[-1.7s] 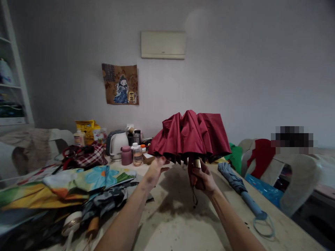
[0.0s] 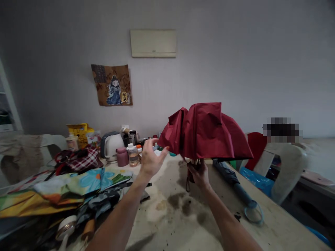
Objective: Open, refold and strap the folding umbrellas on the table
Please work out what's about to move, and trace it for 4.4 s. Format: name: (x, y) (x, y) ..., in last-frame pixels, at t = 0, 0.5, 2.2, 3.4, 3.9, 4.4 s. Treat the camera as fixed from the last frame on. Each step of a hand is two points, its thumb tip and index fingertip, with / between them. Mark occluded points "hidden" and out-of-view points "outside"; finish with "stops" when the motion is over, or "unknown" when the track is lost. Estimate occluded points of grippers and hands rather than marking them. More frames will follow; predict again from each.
dark red folding umbrella: (204, 137) (192, 139) (188, 140) (179, 143) (177, 144) (168, 148)
left hand: (168, 149)/(160, 141) (153, 135)/(154, 138) (175, 172)/(174, 168) unknown
right hand: (188, 163)/(194, 159) (186, 166)/(191, 167) (181, 172)/(184, 168) (176, 177)/(179, 178) (175, 181)/(178, 177) (171, 191)/(170, 180)

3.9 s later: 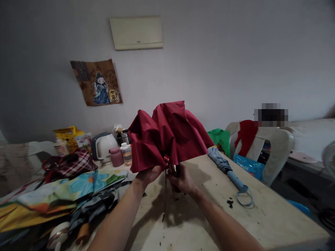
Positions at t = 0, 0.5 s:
dark red folding umbrella: (167, 139) (158, 144)
right hand: (167, 176)/(170, 172) (163, 187)/(162, 176)

